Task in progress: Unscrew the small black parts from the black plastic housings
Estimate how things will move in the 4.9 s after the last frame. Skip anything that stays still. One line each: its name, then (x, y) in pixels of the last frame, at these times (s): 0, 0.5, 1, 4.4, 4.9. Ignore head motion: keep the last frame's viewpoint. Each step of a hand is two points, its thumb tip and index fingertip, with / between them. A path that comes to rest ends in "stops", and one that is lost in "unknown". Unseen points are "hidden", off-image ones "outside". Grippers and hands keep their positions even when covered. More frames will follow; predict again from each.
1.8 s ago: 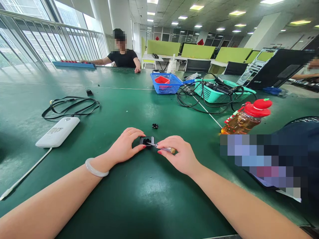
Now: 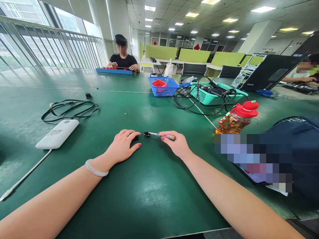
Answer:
black plastic housing: (136, 139) (140, 140) (142, 146) hidden hidden
small black plastic part: (147, 134) (144, 140) (145, 145) hidden hidden
left hand: (140, 144)/(140, 135) (144, 147)/(144, 135) (146, 148)/(149, 144) unknown

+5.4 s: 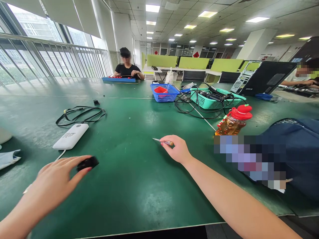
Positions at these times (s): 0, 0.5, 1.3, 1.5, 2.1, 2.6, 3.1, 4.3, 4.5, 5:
right hand: (163, 143)/(159, 142) (166, 139)/(162, 139) (159, 146)/(155, 146) (159, 146)/(155, 146) (159, 145)/(155, 145) (158, 148)/(154, 147) (158, 146)/(154, 147) (158, 149)/(153, 145) (158, 148)/(154, 145) (160, 146)/(154, 145)

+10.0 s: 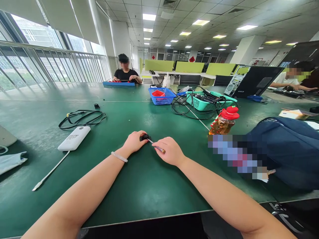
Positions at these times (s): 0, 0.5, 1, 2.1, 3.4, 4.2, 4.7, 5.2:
small silver screwdriver: (157, 146) (153, 145) (154, 147) (158, 146) (161, 142) (164, 138) (164, 138) (169, 141)
black plastic housing: (145, 137) (145, 138) (145, 138) (145, 138) (147, 141) stops
left hand: (147, 140)/(147, 135) (147, 140)/(147, 134) (147, 140)/(146, 135) (147, 140)/(147, 135) (149, 143)/(149, 137) (152, 146)/(152, 141) stops
right hand: (156, 148)/(153, 147) (158, 152)/(152, 151) (156, 151)/(152, 150) (157, 147)/(153, 146) (160, 143)/(156, 142) (164, 134)/(163, 136) (166, 133)/(164, 136) (170, 131)/(170, 139)

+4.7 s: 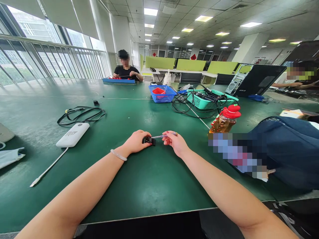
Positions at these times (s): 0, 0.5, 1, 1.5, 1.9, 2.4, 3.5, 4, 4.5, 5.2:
small silver screwdriver: (163, 136) (168, 139) (165, 141) (161, 146) (160, 146) (154, 150) (155, 161) (154, 162) (155, 161) (154, 165)
black plastic housing: (149, 141) (148, 140) (149, 140) (148, 139) (148, 139) (150, 138) (141, 152) stops
left hand: (152, 143)/(152, 138) (151, 143)/(153, 137) (151, 143)/(153, 136) (151, 144)/(152, 136) (151, 143)/(152, 135) (150, 141)/(151, 134) (142, 156)/(140, 145) stops
right hand: (166, 131)/(164, 134) (170, 129)/(170, 137) (162, 138)/(162, 142) (156, 147)/(157, 149) (155, 147)/(156, 148) (150, 152)/(152, 150) (151, 166)/(152, 153) (150, 167)/(152, 154) (150, 167)/(152, 155) (149, 171)/(147, 157)

